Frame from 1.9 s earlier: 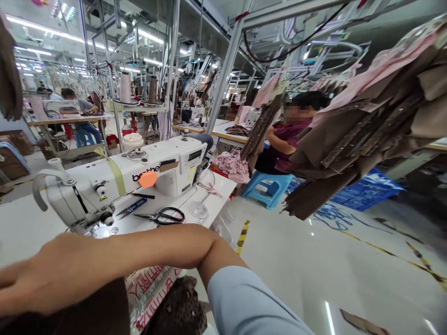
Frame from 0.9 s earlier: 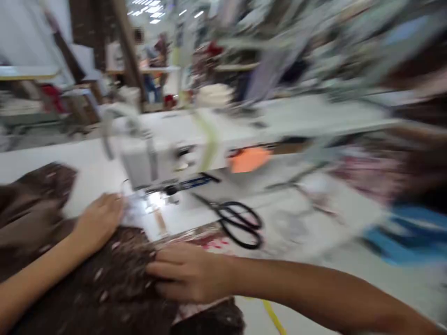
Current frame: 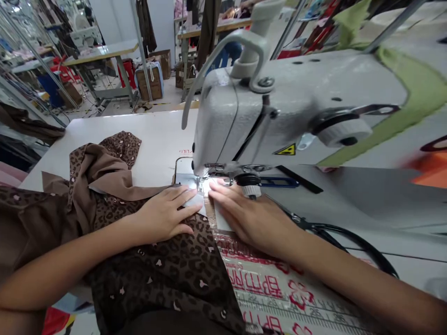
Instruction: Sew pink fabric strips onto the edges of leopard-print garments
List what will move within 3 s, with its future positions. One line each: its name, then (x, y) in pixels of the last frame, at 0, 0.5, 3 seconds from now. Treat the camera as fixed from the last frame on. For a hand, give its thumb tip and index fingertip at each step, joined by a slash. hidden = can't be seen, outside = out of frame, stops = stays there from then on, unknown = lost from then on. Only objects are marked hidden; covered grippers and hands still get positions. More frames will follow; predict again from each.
brown leopard-print garment: (140, 256) (142, 254) outside
left hand: (194, 231)/(201, 205) (199, 222)/(204, 195) unknown
right hand: (228, 205)/(213, 195) (235, 195)/(231, 194) unknown

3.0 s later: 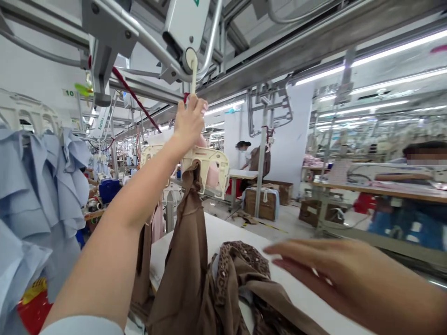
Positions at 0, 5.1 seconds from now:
cream plastic clip hanger: (190, 160) (222, 180)
left hand: (201, 118)/(208, 115) outside

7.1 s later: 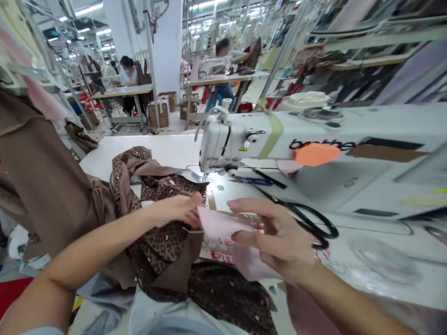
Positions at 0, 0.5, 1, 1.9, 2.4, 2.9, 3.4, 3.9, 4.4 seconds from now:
brown leopard-print garment: (154, 237) (167, 247) (158, 230) (162, 230) (163, 225) (162, 222) (168, 217) (166, 221) (165, 223)
pink fabric strip: (234, 240) (208, 238) (262, 232) (265, 230) (255, 243) (255, 245) (252, 236) (253, 242) (249, 241)
left hand: (202, 192)/(209, 219) (182, 190)/(187, 183) (186, 187)/(197, 189) (198, 206)/(199, 206) (207, 203)/(209, 203) (205, 194)/(204, 194) (204, 188)/(206, 187) (204, 192)/(207, 190) (204, 191)/(204, 192)
right hand: (244, 232)/(234, 240) (253, 316)/(204, 292) (288, 220)/(276, 218) (232, 261)/(227, 267) (229, 198)/(227, 195) (213, 183)/(217, 188) unknown

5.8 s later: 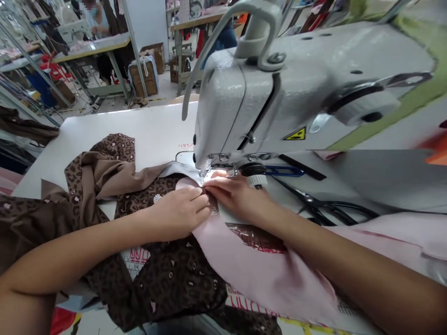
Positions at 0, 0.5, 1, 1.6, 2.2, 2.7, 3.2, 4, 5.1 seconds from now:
brown leopard-print garment: (143, 251) (147, 265) (143, 248) (147, 258) (134, 254) (138, 247) (127, 256) (134, 271) (140, 280)
pink fabric strip: (272, 277) (270, 271) (258, 268) (261, 267) (261, 266) (263, 259) (289, 263) (313, 284) (246, 326)
left hand: (206, 218)/(205, 209) (203, 218)/(216, 212) (199, 217)/(209, 211) (202, 219)/(211, 211) (207, 213)/(209, 206) (199, 216)/(209, 209) (199, 230)/(204, 207) (197, 237)/(201, 233) (196, 258)/(199, 252)

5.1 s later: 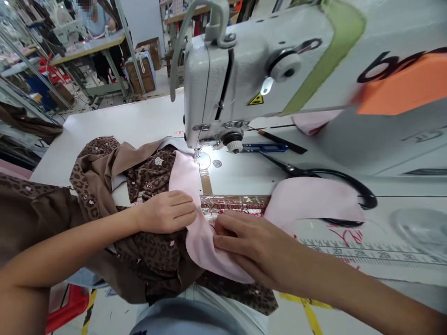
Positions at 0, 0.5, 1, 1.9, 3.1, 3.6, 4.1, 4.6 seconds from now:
brown leopard-print garment: (143, 240) (139, 245) (130, 220) (133, 241) (133, 216) (133, 217) (133, 215) (134, 219)
left hand: (190, 221)/(193, 217) (181, 227)/(185, 225) (193, 235)/(200, 227) (187, 217)/(193, 211) (181, 160)/(182, 148) (182, 156)/(181, 144) (186, 180)/(193, 179) (189, 186)/(189, 186)
right hand: (224, 241)/(224, 253) (215, 227)/(213, 233) (216, 227)/(204, 222) (210, 224)/(198, 216) (216, 219)/(201, 215) (214, 223)/(201, 216) (214, 221)/(203, 217) (217, 220)/(200, 214)

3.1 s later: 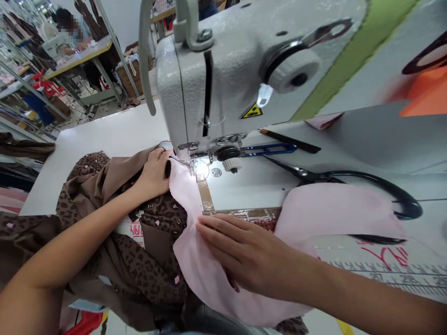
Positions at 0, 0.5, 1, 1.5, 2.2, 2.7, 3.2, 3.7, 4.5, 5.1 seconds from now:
brown leopard-print garment: (126, 247) (126, 249) (123, 250) (124, 255) (123, 258) (135, 259) (134, 249) (135, 255) (130, 239) (132, 248)
pink fabric strip: (244, 301) (245, 304) (241, 303) (246, 307) (219, 287) (245, 282) (237, 280) (243, 287) (229, 256) (241, 253)
left hand: (176, 173)/(176, 159) (177, 168)/(174, 154) (182, 198)/(189, 197) (186, 206)/(185, 205) (189, 210)/(202, 201) (189, 215)/(194, 211) (190, 207)/(190, 203) (189, 209)/(195, 204) (183, 191)/(194, 184) (189, 208)/(196, 206)
right hand: (218, 250)/(202, 240) (216, 255)/(202, 241) (217, 252)/(204, 242) (219, 252)/(200, 239) (226, 252)/(203, 241) (214, 227)/(198, 218) (214, 231)/(201, 223) (214, 232)/(203, 227) (207, 204)/(195, 200) (217, 204)/(199, 194)

